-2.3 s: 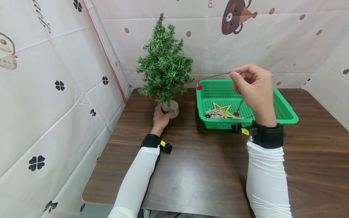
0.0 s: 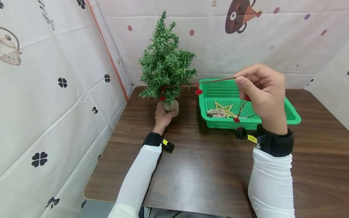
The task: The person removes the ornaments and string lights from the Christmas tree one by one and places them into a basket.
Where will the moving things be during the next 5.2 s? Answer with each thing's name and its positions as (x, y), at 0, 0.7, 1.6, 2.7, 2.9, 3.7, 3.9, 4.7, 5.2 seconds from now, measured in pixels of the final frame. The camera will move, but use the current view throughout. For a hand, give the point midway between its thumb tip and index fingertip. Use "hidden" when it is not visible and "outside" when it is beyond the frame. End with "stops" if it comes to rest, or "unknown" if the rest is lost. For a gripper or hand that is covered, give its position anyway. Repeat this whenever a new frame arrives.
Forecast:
red string garland with pendants: (210, 81) (215, 77) (199, 100) (188, 92) (187, 92) (182, 86) (184, 87) (182, 93) (178, 101)
right hand: (238, 76) (251, 70) (221, 113) (189, 95) (188, 93) (187, 86) (189, 88) (189, 94) (184, 106)

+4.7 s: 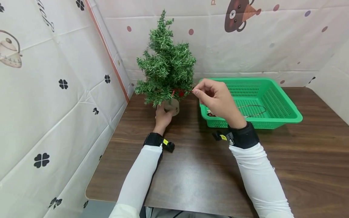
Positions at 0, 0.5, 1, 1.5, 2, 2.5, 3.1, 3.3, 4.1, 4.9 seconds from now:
red string garland with pendants: (189, 91) (186, 99) (181, 120) (169, 123) (182, 102) (181, 94) (197, 87) (192, 88) (194, 85) (197, 84)
right hand: (196, 92) (193, 104) (186, 124) (175, 128) (188, 107) (189, 97) (214, 89) (210, 90) (216, 87) (224, 83)

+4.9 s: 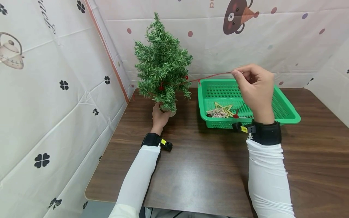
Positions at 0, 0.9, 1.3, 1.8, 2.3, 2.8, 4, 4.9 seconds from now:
red string garland with pendants: (210, 76) (210, 71) (211, 71) (213, 72) (213, 73) (216, 73) (222, 74) (224, 80)
right hand: (237, 70) (249, 65) (252, 63) (256, 62) (258, 65) (261, 64) (268, 64) (262, 73)

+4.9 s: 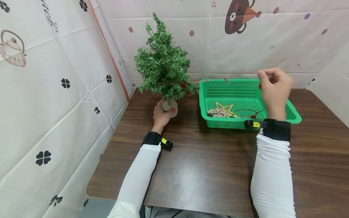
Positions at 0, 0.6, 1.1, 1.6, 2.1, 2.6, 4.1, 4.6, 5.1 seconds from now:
red string garland with pendants: (226, 78) (221, 89) (209, 104) (206, 106) (194, 93) (189, 93) (193, 85) stops
right hand: (263, 70) (247, 90) (230, 113) (224, 105) (196, 90) (191, 94) (197, 86) (197, 89) (198, 89)

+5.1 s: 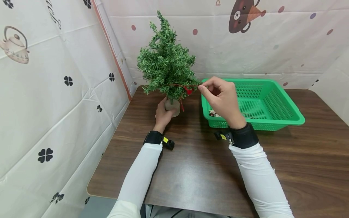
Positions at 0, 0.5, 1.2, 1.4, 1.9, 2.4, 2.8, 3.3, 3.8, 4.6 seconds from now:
red string garland with pendants: (196, 87) (198, 86) (200, 85) (200, 85) (201, 86) (196, 92) (195, 95) (201, 90) (204, 91) (211, 81)
right hand: (201, 89) (204, 88) (208, 87) (208, 87) (208, 87) (202, 94) (201, 97) (210, 91) (215, 92) (228, 81)

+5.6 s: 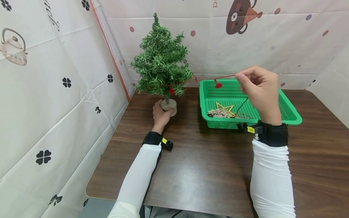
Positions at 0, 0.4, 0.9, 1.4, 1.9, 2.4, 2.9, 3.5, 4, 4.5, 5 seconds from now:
red string garland with pendants: (216, 79) (192, 84) (198, 83) (205, 83) (186, 88) (190, 85) (195, 87) (200, 105) (183, 109) (164, 108) (164, 108)
right hand: (240, 75) (240, 78) (245, 78) (248, 78) (248, 81) (255, 77) (254, 80) (238, 107) (222, 120) (206, 104) (191, 99)

